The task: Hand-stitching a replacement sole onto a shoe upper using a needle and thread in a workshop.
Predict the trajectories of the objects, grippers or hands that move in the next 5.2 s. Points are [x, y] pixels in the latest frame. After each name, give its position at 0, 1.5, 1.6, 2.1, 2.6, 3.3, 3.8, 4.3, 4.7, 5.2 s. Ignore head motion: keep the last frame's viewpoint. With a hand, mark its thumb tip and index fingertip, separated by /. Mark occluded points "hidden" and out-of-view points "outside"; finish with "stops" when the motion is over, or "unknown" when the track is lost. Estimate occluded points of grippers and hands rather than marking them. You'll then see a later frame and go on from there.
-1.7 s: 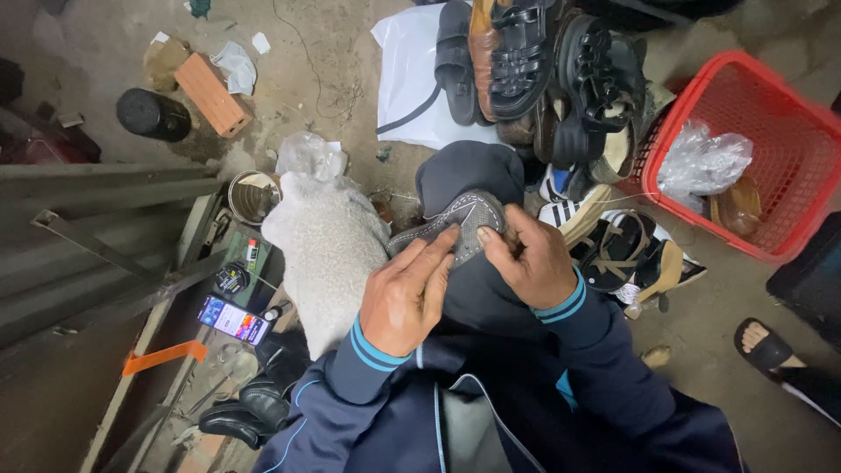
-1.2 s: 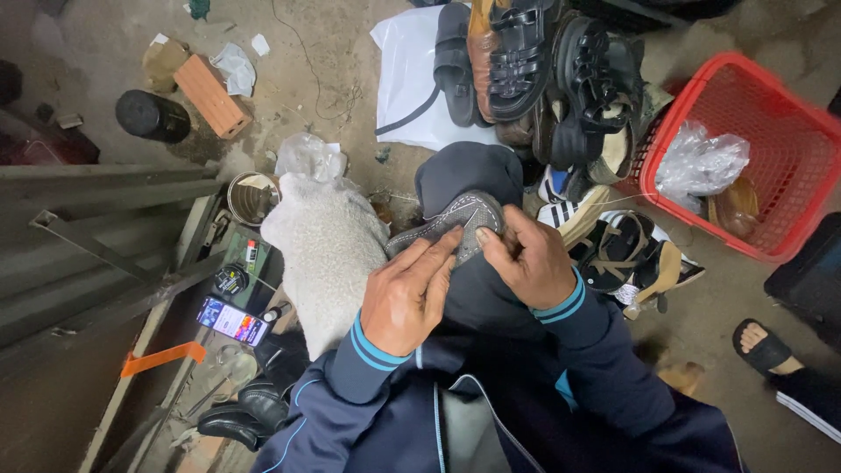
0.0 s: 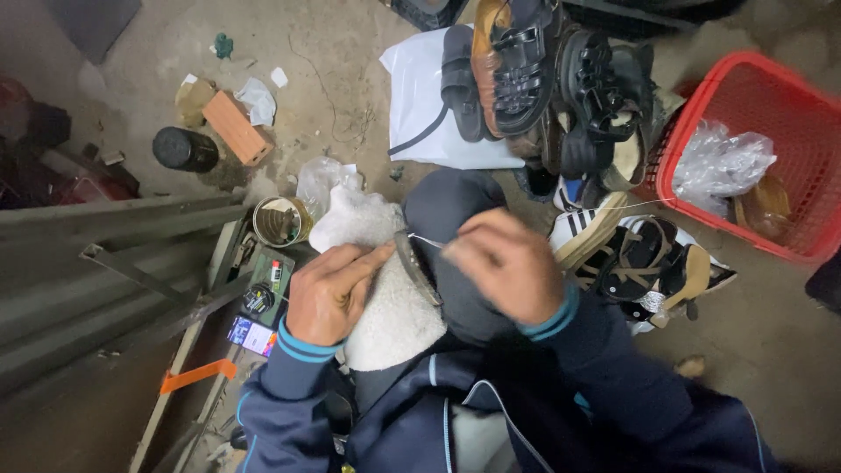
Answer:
dark grey shoe sole: [417, 268] [417, 268] [417, 268] [415, 270] [412, 277] [406, 283] [412, 272] [428, 268] [422, 275] [415, 283]
wooden-handled stitching awl: [368, 255] [343, 275] [343, 275] [374, 262] [358, 280] [349, 300] [387, 291] [400, 268] [365, 299] [364, 295]
white sewing thread: [431, 242] [415, 237] [417, 235] [419, 243] [413, 246] [446, 253] [410, 251] [423, 231] [431, 241] [447, 235]
left hand: [372, 266]/[398, 253] outside [130, 166]/[126, 166] [393, 255]/[394, 257] [381, 269]/[359, 286] [371, 283]/[373, 296] [402, 287]/[408, 294] [411, 259]/[403, 260] [375, 302]/[380, 299] [382, 283]/[371, 255]
right hand: [451, 247]/[463, 246] [434, 240]/[421, 234] [431, 242]/[418, 232] [432, 245]/[411, 224] [430, 250]/[411, 212] [480, 289]/[463, 291] [422, 269]/[421, 223] [450, 262]/[446, 229] [446, 260]/[450, 237] [451, 246]/[451, 219]

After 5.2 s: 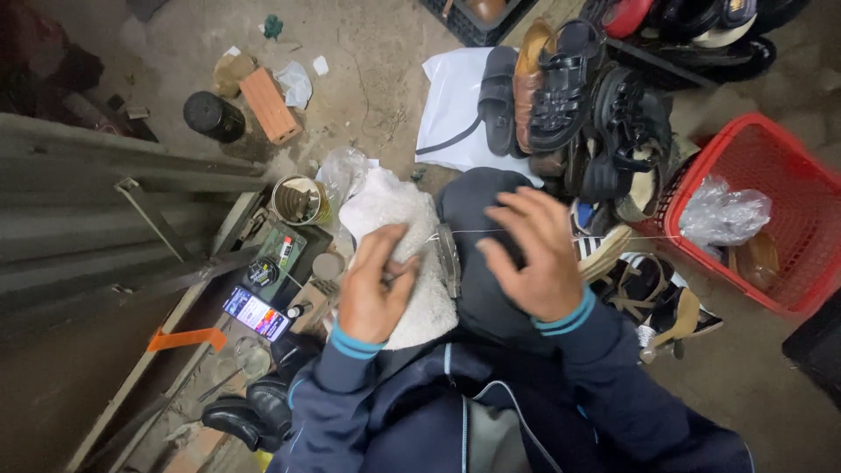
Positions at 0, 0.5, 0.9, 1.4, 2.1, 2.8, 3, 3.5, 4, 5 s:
dark grey shoe sole: [448, 260] [448, 260] [463, 259] [485, 262] [503, 248] [503, 247] [484, 243] [457, 241] [445, 261] [445, 261]
wooden-handled stitching awl: [392, 272] [414, 279] [424, 285] [420, 263] [476, 254] [466, 256] [434, 251] [412, 236] [390, 252] [401, 247]
white sewing thread: [473, 231] [481, 246] [450, 252] [605, 227] [605, 227] [605, 227] [605, 227] [605, 227] [484, 239] [448, 234]
left hand: [414, 261]/[409, 232] [430, 266]/[442, 254] [439, 266]/[449, 251] [419, 273]/[429, 253] [483, 256]/[504, 240] [467, 261]/[496, 242] [433, 257]/[461, 238] [420, 237]/[447, 227] [395, 254]/[415, 244] [419, 239]/[421, 240]
right hand: [484, 236]/[491, 209] [520, 220]/[519, 262] [454, 278]/[478, 259] [517, 248]/[547, 268] [516, 243]/[535, 259] [502, 251]/[536, 268] [474, 243]/[507, 257] [445, 250]/[471, 244] [528, 225]/[538, 225] [463, 238]/[447, 205]

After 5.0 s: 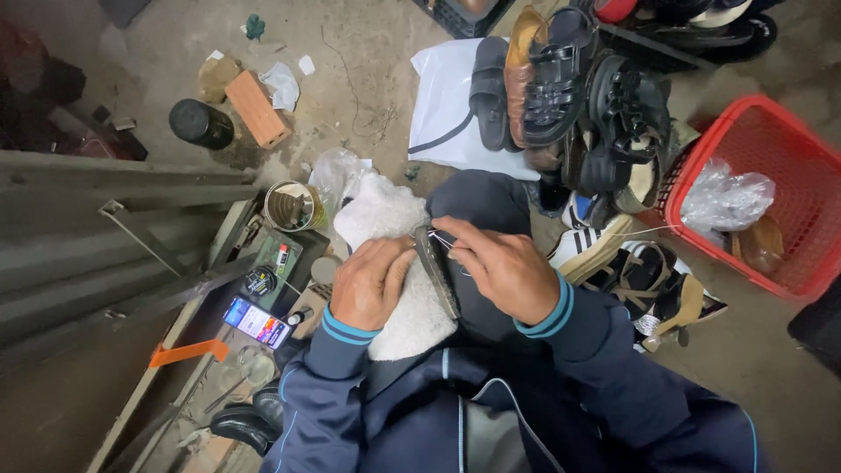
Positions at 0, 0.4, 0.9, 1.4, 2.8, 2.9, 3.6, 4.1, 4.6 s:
dark grey shoe sole: [435, 271] [435, 271] [435, 271] [439, 271] [442, 277] [442, 277] [450, 267] [460, 266] [490, 261]
wooden-handled stitching awl: [394, 256] [328, 282] [358, 286] [398, 271] [379, 286] [395, 283] [417, 287] [420, 281] [477, 260]
white sewing thread: [442, 240] [434, 241] [480, 257] [424, 243] [486, 235] [476, 237] [439, 249] [453, 245] [634, 232]
left hand: [412, 249]/[414, 249] [364, 273]/[337, 299] [387, 270]/[383, 293] [419, 261]/[421, 262] [401, 278]/[392, 253] [417, 271]/[412, 245] [430, 266]/[441, 251] [431, 282]/[437, 256] [468, 279]/[488, 254]
right hand: [456, 246]/[439, 213] [459, 244]/[448, 225] [520, 286]/[515, 290] [438, 272]/[445, 233] [527, 229]/[535, 217] [506, 232]/[512, 215] [446, 272]/[464, 244] [468, 259]/[501, 281] [512, 247]/[531, 261]

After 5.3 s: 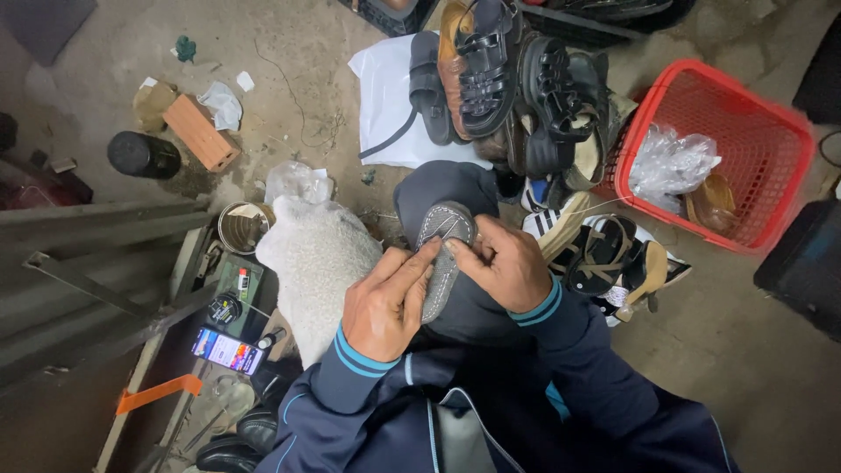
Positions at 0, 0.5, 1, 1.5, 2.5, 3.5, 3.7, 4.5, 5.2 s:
dark grey shoe sole: [442, 258] [432, 258] [391, 264] [390, 276] [398, 284] [382, 301] [382, 301] [394, 280] [390, 289]
wooden-handled stitching awl: [420, 259] [402, 263] [335, 260] [327, 260] [349, 262] [341, 275] [337, 287] [347, 284] [316, 290]
white sewing thread: [578, 210] [578, 210] [578, 210] [420, 218] [387, 232] [361, 250] [385, 260] [381, 246] [379, 233]
left hand: [424, 267]/[441, 245] [399, 274]/[422, 249] [339, 265]/[363, 253] [333, 263]/[358, 248] [362, 251]/[363, 249] [355, 264]/[360, 267] [355, 269]/[365, 268] [372, 268]/[375, 270] [337, 280]/[318, 246]
right hand: [455, 243]/[480, 255] [437, 246]/[468, 259] [383, 264]/[403, 262] [455, 207]/[465, 213] [394, 239]/[383, 225] [409, 277]/[402, 294] [402, 279]/[394, 281] [385, 265]/[382, 224] [388, 263]/[387, 231]

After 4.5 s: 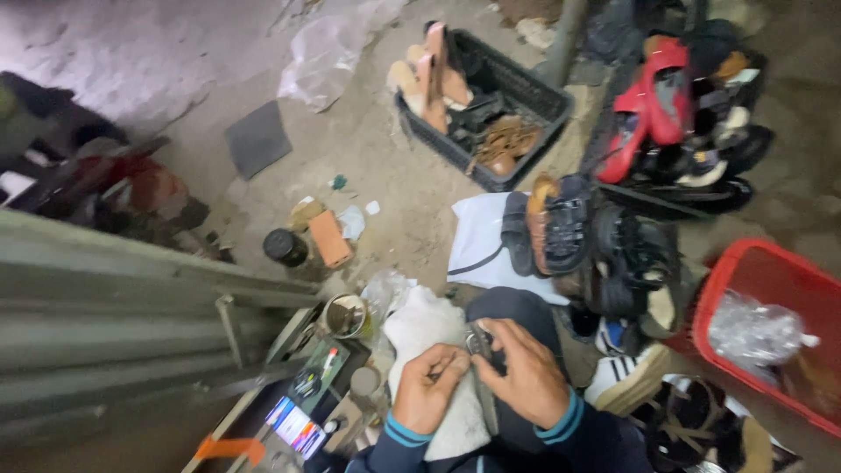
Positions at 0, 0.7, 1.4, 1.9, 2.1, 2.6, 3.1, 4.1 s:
dark grey shoe sole: [482, 371] [482, 374] [472, 384] [481, 363] [479, 362] [481, 367] [481, 375] [484, 375]
wooden-handled stitching awl: [440, 367] [410, 368] [375, 385] [443, 354] [442, 369] [441, 353] [433, 360] [440, 367]
white sewing thread: [472, 342] [473, 328] [415, 350] [465, 338] [469, 341] [462, 339] [454, 339] [486, 333]
left hand: [464, 356]/[465, 360] [430, 363]/[419, 332] [398, 371]/[398, 362] [459, 351]/[460, 348] [462, 360]/[454, 380] [455, 349]/[444, 355] [451, 352]/[453, 355] [456, 358]/[466, 348]
right hand: [475, 356]/[479, 321] [481, 352]/[483, 326] [412, 317]/[401, 276] [474, 359]/[478, 320] [473, 362]/[478, 321] [473, 359]/[479, 318] [475, 361]/[478, 331] [512, 330]/[501, 347]

